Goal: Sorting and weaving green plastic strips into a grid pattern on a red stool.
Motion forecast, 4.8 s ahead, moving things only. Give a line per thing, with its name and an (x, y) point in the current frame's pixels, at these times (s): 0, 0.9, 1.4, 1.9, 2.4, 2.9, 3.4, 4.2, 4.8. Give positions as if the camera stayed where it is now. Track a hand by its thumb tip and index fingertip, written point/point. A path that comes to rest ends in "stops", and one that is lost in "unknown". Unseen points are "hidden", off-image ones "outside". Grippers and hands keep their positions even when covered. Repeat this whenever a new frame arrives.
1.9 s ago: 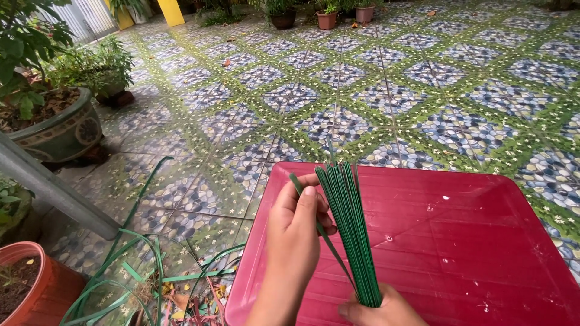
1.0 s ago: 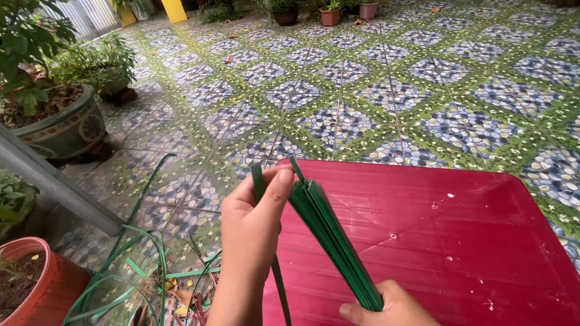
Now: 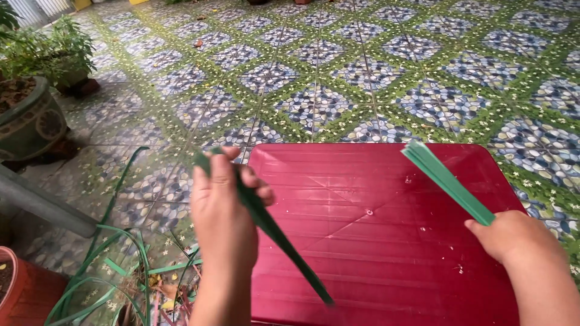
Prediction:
bundle of green plastic strips: (458, 192) (468, 220) (466, 224) (466, 224) (466, 224) (466, 224) (466, 224) (457, 222) (466, 223)
green plastic strip: (267, 226) (328, 256) (341, 261) (334, 277) (340, 257) (340, 228) stops
green plastic strip: (265, 220) (337, 253) (353, 256) (373, 239) (375, 239) (377, 231) stops
left hand: (216, 157)/(233, 155) (322, 191)/(329, 177) (343, 194)/(346, 191) (343, 252)/(324, 199) (343, 253)/(331, 213) (344, 236)/(342, 209) (345, 236)/(345, 211) (308, 207)/(302, 192) (319, 219)/(317, 204)
right hand: (468, 218)/(492, 239) (449, 239)/(503, 240) (348, 255)/(360, 266) (377, 226)/(383, 212) (377, 242)/(374, 225) (373, 247)/(375, 221) (375, 247)/(374, 219) (455, 203)/(471, 190) (455, 228)/(476, 205)

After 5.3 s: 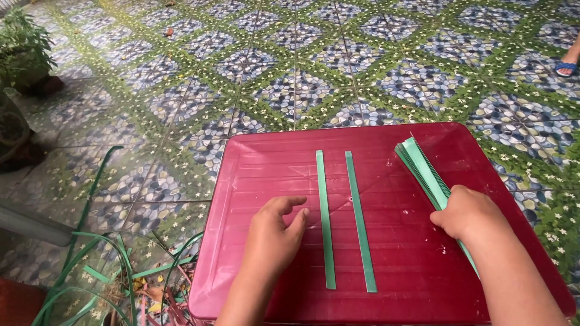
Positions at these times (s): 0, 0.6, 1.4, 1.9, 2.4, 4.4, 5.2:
bundle of green plastic strips: (442, 199) (368, 213) (186, 193) (242, 194) (224, 210) (248, 212) (248, 214)
left hand: (304, 211)/(305, 200) (347, 221)/(350, 208) (221, 178)/(222, 187) (274, 190)/(271, 203) (222, 182)/(230, 206) (250, 181)/(249, 206) (249, 182)/(250, 206)
right hand: (437, 215)/(453, 207) (365, 233)/(346, 214) (372, 198)/(362, 197) (376, 199)/(369, 194) (365, 207)/(355, 206) (370, 217)/(364, 210) (374, 213)/(367, 206)

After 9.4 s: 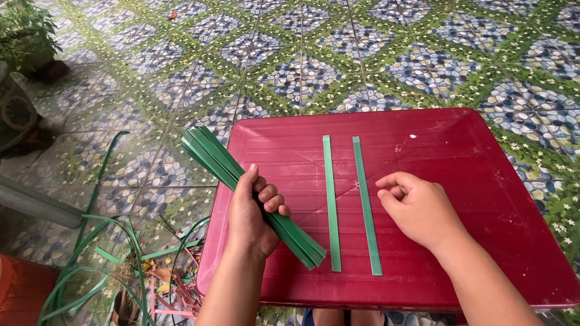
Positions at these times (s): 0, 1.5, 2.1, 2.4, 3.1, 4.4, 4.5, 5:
bundle of green plastic strips: (254, 197) (310, 194) (306, 200) (300, 206) (313, 204) (312, 208) stops
green plastic strip: (366, 204) (331, 200) (323, 205) (316, 213) (392, 191) (401, 190) stops
left hand: (255, 166)/(255, 190) (331, 202)/(305, 192) (322, 207)/(303, 194) (313, 202)/(309, 201) (335, 212)/(319, 201) (328, 188)/(327, 192) (330, 186)/(332, 192) (336, 188)/(328, 195)
right hand: (386, 197)/(378, 190) (353, 225)/(335, 204) (348, 224)/(336, 211) (343, 223)/(331, 214) (386, 231)/(388, 197) (384, 199)/(376, 191) (363, 206)/(356, 204) (329, 224)/(336, 230)

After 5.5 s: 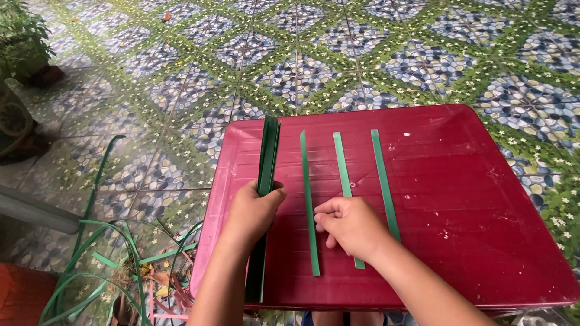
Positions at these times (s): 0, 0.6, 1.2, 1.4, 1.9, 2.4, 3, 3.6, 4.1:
bundle of green plastic strips: (263, 204) (282, 208) (276, 208) (260, 201) (284, 211) (292, 215) (245, 209) (258, 218) (257, 219)
green plastic strip: hidden hidden hidden hidden (293, 204) (314, 194) (350, 194) (357, 212) (356, 212)
left hand: (286, 194)/(283, 195) (309, 213)/(284, 210) (306, 199)/(287, 201) (278, 185)/(281, 180) (298, 180)/(300, 184) (302, 178)/(303, 184) (270, 194)/(271, 192) (282, 203)/(271, 212) (277, 203)/(271, 207)
right hand: (321, 219)/(318, 215) (387, 213)/(386, 182) (388, 205)/(388, 179) (391, 184)/(389, 174) (356, 201)/(351, 200) (336, 227)/(342, 235) (402, 203)/(393, 205) (395, 207)/(402, 210) (393, 208)/(402, 205)

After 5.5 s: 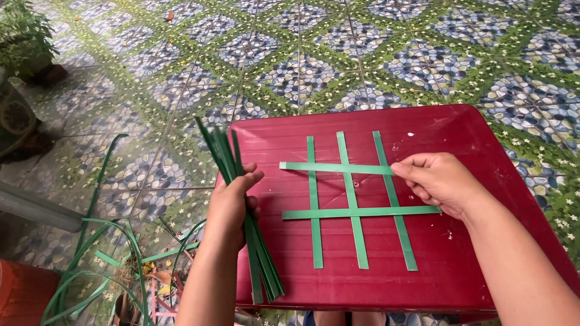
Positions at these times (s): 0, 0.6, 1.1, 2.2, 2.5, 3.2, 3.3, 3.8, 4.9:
bundle of green plastic strips: (245, 210) (257, 213) (260, 214) (262, 203) (255, 201) (255, 202) (254, 200) (254, 204) (260, 215)
green plastic strip: (353, 168) (350, 177) (351, 180) stops
left hand: (257, 177)/(256, 167) (269, 180)/(272, 173) (275, 181)/(278, 174) (261, 171)/(264, 164) (252, 170)/(253, 162) (250, 168)/(252, 161) (250, 168)/(252, 161) (248, 170)/(251, 161) (261, 175)/(269, 171)
right hand: (393, 168)/(396, 177) (398, 170)/(398, 169) (397, 171)/(397, 170) (378, 155)/(372, 150) (375, 152)/(366, 147) (400, 153)/(396, 138) (402, 151)/(399, 138) (410, 135)/(409, 114) (456, 164)/(448, 149)

